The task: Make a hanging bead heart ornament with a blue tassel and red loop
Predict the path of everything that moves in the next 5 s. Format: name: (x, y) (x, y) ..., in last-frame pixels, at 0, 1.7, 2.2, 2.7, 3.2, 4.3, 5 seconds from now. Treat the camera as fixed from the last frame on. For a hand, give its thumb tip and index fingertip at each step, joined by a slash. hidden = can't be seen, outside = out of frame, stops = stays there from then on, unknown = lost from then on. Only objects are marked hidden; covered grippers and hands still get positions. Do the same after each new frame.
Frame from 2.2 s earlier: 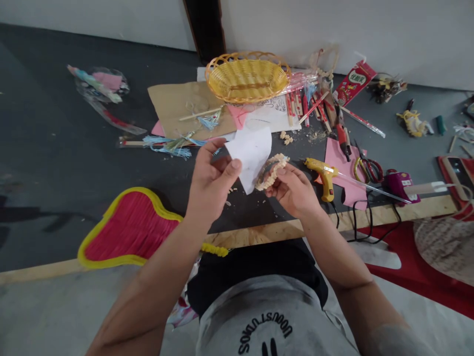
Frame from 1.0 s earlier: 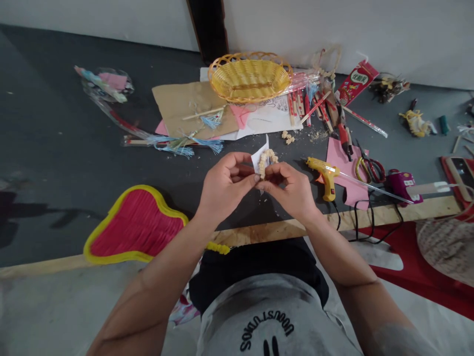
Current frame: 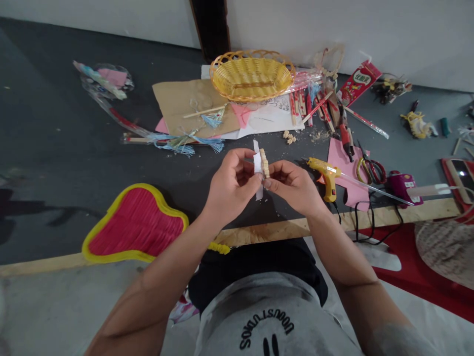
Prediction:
bead heart ornament with blue tassel: (264, 166) (281, 173) (286, 173) (294, 167) (281, 170) (268, 187) (267, 195)
small white paper square: (257, 166) (309, 88) (307, 99) stops
left hand: (263, 177)/(255, 158) (303, 80)/(302, 66) (297, 82)/(300, 59) (285, 165)/(287, 147) (261, 180)/(271, 177) (250, 199)/(265, 200) (255, 191)/(250, 190)
right hand: (262, 182)/(265, 177) (285, 192)/(281, 188) (292, 189)/(286, 188) (300, 173)/(294, 176) (280, 185)/(272, 181) (288, 188)/(282, 196) (296, 188)/(276, 188)

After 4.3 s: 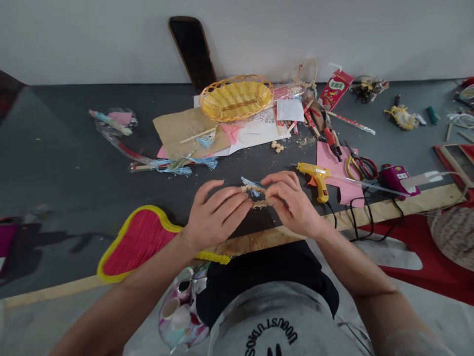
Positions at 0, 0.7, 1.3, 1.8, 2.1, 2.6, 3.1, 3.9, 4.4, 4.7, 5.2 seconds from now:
bead heart ornament with blue tassel: (256, 196) (255, 203) (256, 189) (247, 174) (252, 177) (256, 178) (255, 182) (257, 187) stops
left hand: (242, 209)/(255, 208) (243, 201)/(241, 200) (253, 199)/(251, 195) (250, 185)/(246, 181) (255, 185)/(249, 182) (252, 183)/(253, 181) (256, 199)/(253, 184) (254, 203)/(253, 191) (244, 222)/(254, 215) (243, 233)/(258, 225) (220, 223)/(228, 211)
right hand: (273, 194)/(269, 202) (278, 193)/(263, 195) (278, 188)/(270, 188) (258, 213)/(253, 208) (271, 222)/(261, 215) (267, 219)/(258, 212) (271, 215)/(263, 212) (272, 222)/(265, 215) (273, 236)/(266, 227) (281, 231)/(281, 238) (308, 196)/(307, 195)

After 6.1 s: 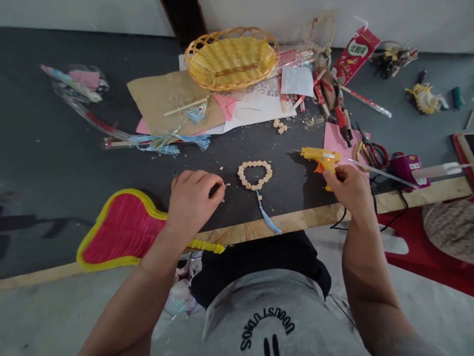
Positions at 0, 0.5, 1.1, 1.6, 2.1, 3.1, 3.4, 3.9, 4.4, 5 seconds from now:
yellow hot glue gun: (324, 160) (322, 175) (293, 193) (292, 193) (292, 193) (326, 156) stops
tiny wooden bead: hidden (237, 188) (242, 189) (243, 191) (242, 190) (209, 186) (190, 186) (214, 188) (248, 197) (256, 198)
left hand: (220, 185)/(221, 188) (239, 192)/(233, 187) (246, 192)/(239, 187) (246, 193)/(240, 187) (244, 190)/(239, 186) (214, 189)/(209, 187) (195, 187)/(188, 184) (215, 188)/(211, 183) (247, 199)/(249, 197) (253, 201)/(258, 198)
right hand: (324, 171)/(331, 177) (313, 197)/(307, 188) (295, 211)/(284, 213) (292, 211)/(284, 212) (294, 211)/(285, 212) outside (258, 289)/(257, 305) (304, 231)/(299, 229) (269, 203)/(268, 206) (263, 211)/(260, 215)

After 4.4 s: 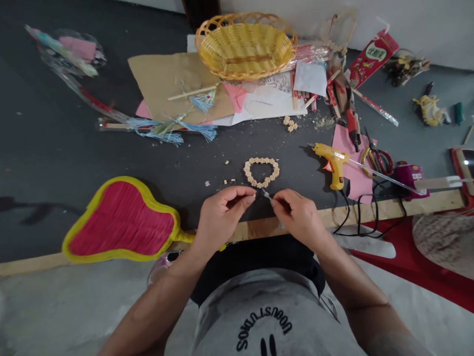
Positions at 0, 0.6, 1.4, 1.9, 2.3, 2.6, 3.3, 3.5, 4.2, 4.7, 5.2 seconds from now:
bead heart ornament with blue tassel: (261, 172) (262, 174) (262, 174) (265, 176) (275, 179) (278, 171) (285, 173) (291, 179) (293, 207) (289, 202) (285, 208)
tiny wooden bead: (255, 195) (262, 196) (264, 199) hidden hidden hidden hidden hidden hidden hidden hidden
left hand: (254, 196)/(256, 194) (258, 199)/(263, 196) (261, 199)/(266, 198) (258, 196)/(267, 190) (268, 181)/(288, 184) (280, 174)/(293, 174) (303, 175)/(303, 163) (307, 183)/(304, 166) (309, 211)/(311, 188) (303, 205)/(310, 187) (302, 204)/(308, 196)
right hand: (274, 202)/(273, 205) (268, 210)/(264, 214) (272, 210)/(263, 213) (276, 208)/(271, 212) (293, 182)/(288, 186) (299, 161)/(297, 162) (312, 153)/(316, 152) (316, 159)/(319, 159) (331, 185)/(329, 185) (320, 187)/(318, 187) (319, 185)/(317, 185)

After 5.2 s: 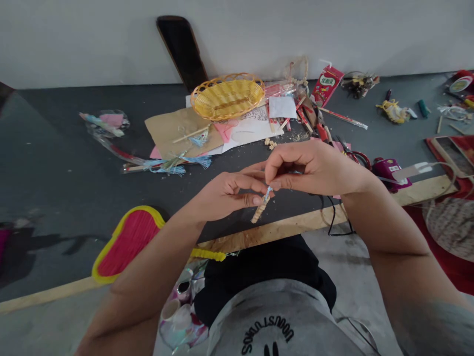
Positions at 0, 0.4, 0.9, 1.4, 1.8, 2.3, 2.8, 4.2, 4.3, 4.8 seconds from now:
bead heart ornament with blue tassel: (260, 209) (255, 207) (248, 197) (248, 191) (251, 195) (257, 198) stops
yellow hot glue gun: (302, 160) (302, 160) (302, 160) (302, 160) (302, 160) (302, 160) (302, 160) (320, 159) (316, 166) (280, 190)
tiny wooden bead: hidden hidden hidden hidden hidden hidden hidden (227, 197) (233, 198) (237, 194)
left hand: (268, 202)/(274, 196) (260, 198)/(264, 194) (252, 189)/(256, 188) (242, 178)/(247, 175) (247, 178)/(250, 176) (250, 174)/(250, 174) (246, 173)/(240, 177) (228, 198)/(226, 198) (233, 199)/(230, 197) (241, 194)/(236, 194)
right hand: (274, 185)/(272, 185) (253, 176)/(254, 173) (234, 165)/(234, 162) (266, 185)/(253, 168) (261, 194)/(254, 179) (264, 198)/(260, 186) (269, 195)/(264, 189) (321, 181)/(323, 169) (314, 188)/(315, 176) (291, 206)/(283, 205)

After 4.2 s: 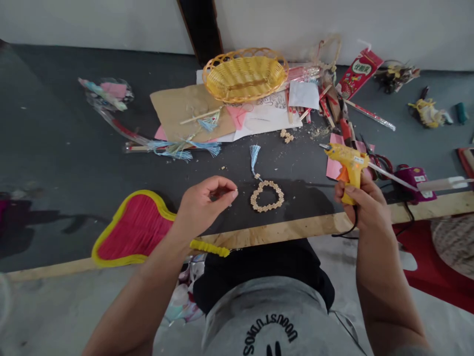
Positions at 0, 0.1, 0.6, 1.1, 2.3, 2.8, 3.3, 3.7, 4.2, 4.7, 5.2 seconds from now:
yellow hot glue gun: (350, 162) (346, 170) (303, 194) (300, 194) (330, 166) (319, 154) stops
tiny wooden bead: (237, 191) (243, 193) (250, 191) (254, 191) (240, 180) (242, 171) (246, 175) (253, 173) (261, 173) (262, 173) hidden
left hand: (237, 193)/(235, 191) (244, 194)/(240, 192) (255, 192)/(247, 189) (258, 193)/(251, 189) (244, 182)/(239, 178) (244, 174)/(243, 171) (244, 177)/(245, 175) (253, 175)/(254, 172) (256, 174)/(261, 174) stops
right hand: (342, 186)/(344, 172) (334, 192)/(335, 179) (309, 211)/(299, 208) (304, 211)/(297, 209) (333, 173)/(322, 176) (291, 161)/(286, 161) (255, 169)/(257, 173) (260, 167)/(265, 173) stops

